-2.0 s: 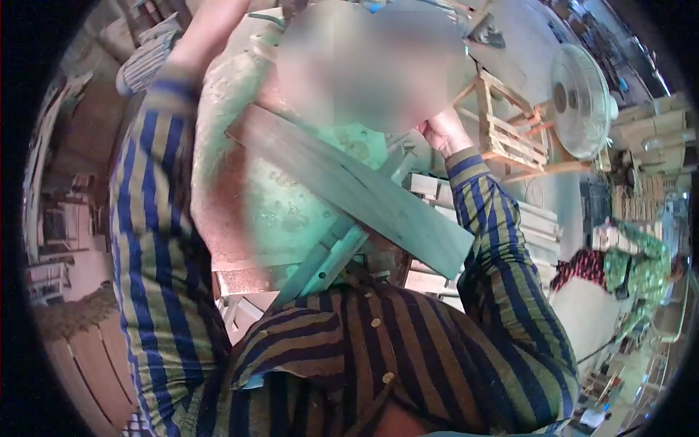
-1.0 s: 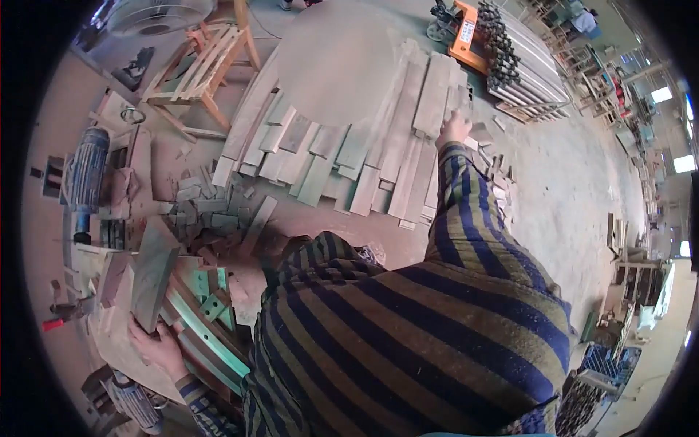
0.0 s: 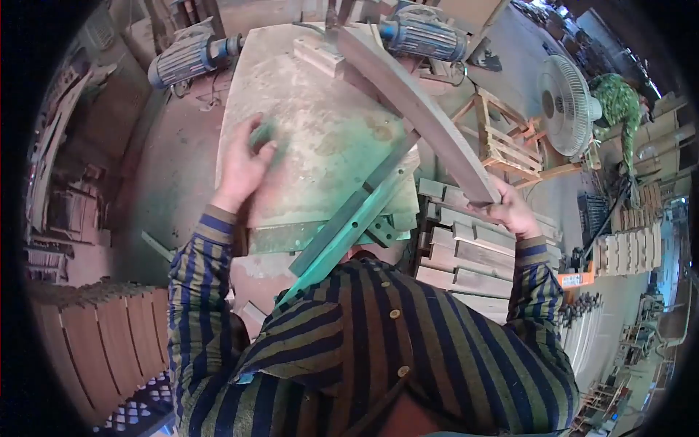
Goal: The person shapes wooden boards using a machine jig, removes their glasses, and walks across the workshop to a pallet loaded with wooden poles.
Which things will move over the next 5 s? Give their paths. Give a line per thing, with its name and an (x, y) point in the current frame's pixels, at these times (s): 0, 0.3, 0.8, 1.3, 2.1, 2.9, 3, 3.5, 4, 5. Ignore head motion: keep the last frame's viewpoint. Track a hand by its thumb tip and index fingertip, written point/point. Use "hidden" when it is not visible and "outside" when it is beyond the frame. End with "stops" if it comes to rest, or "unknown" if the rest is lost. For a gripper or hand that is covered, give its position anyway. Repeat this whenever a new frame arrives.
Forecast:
long wooden board: (421, 115) (449, 116) (436, 112) (424, 108) (455, 79) (458, 94) (441, 97) (435, 97) (436, 93) (467, 159)
sliding jig table: (317, 142) (317, 142) (317, 142) (317, 142) (317, 142) (360, 106) (346, 107) (342, 117) (340, 123) (325, 123)
red-handled toggle clamp: (336, 16) (336, 16) (338, 24) (339, 29) (355, 12) (346, 15) stops
left hand: (272, 142)/(260, 113) (275, 55)/(266, 40) unknown
right hand: (486, 211)/(473, 173) (504, 193)/(492, 163) unknown

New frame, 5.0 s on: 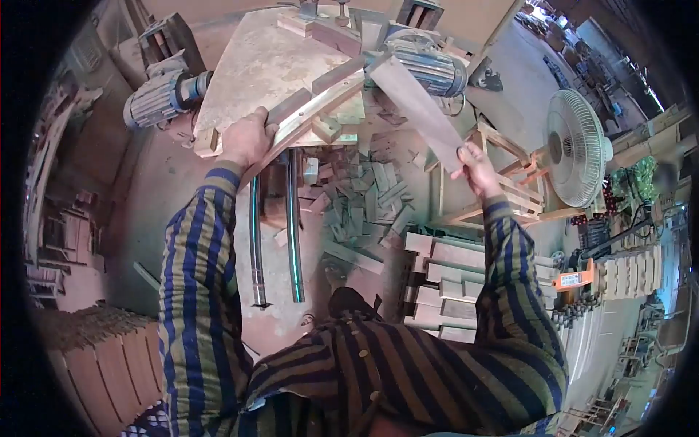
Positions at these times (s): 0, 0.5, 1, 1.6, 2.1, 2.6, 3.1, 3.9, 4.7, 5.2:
long wooden board: (417, 107) (350, 72) (333, 69) (333, 69) (333, 69) (342, 82) (348, 82) hidden hidden (454, 68)
short wooden piece: (339, 28) (339, 28) (339, 28) (359, 65) (356, 70) (417, 91) (462, 235) (485, 366) hidden hidden
sliding jig table: (278, 76) (286, 78) (376, 51) (422, 107) stops
red-handled toggle clamp: (311, 7) (311, 7) (311, 7) (311, 7) (319, 13) (357, 11) (414, 16) stops
left hand: (274, 126)/(261, 122) (284, 137)/(272, 132) (322, 154)/(321, 141) outside/(294, 11) outside (304, 100)/(322, 66) (317, 102)/(304, 81) (450, 97)/(456, 73) (543, 78)/(564, 93) (514, 221)/(526, 222)
right hand: (459, 147)/(453, 146) (398, 93)/(385, 98) (418, 68)/(419, 86) (384, 57)/(381, 57) (372, 58)/(371, 65) (430, 93)/(414, 97) (468, 245)/(460, 246) (473, 370)/(468, 376) (608, 332)/(623, 305) (517, 286)/(527, 269)

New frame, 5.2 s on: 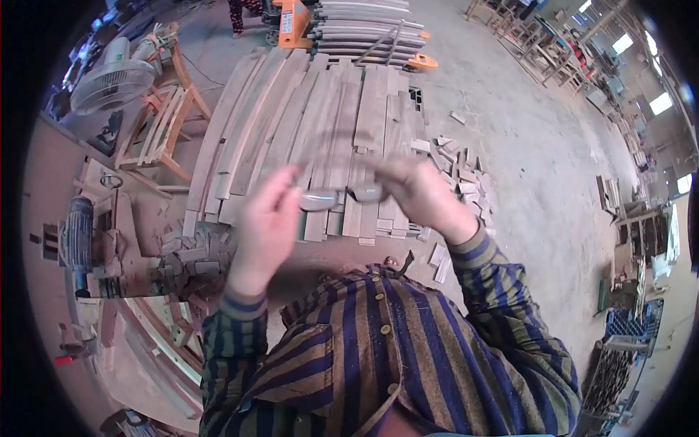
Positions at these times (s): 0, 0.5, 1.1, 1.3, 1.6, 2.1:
dark-framed glasses: (343, 196) (459, 218) (292, 183) (295, 182) (295, 173) (295, 173)
left hand: (297, 191)/(298, 170) (441, 235)/(437, 212) (297, 199)/(293, 201) (305, 193)/(298, 195) (300, 203)/(283, 202) (203, 359)/(192, 359)
right hand: (393, 182)/(371, 165) (460, 218)/(453, 225) (460, 273)/(454, 274) (473, 285)/(469, 287) (470, 271)/(463, 271) (496, 284)/(493, 285)

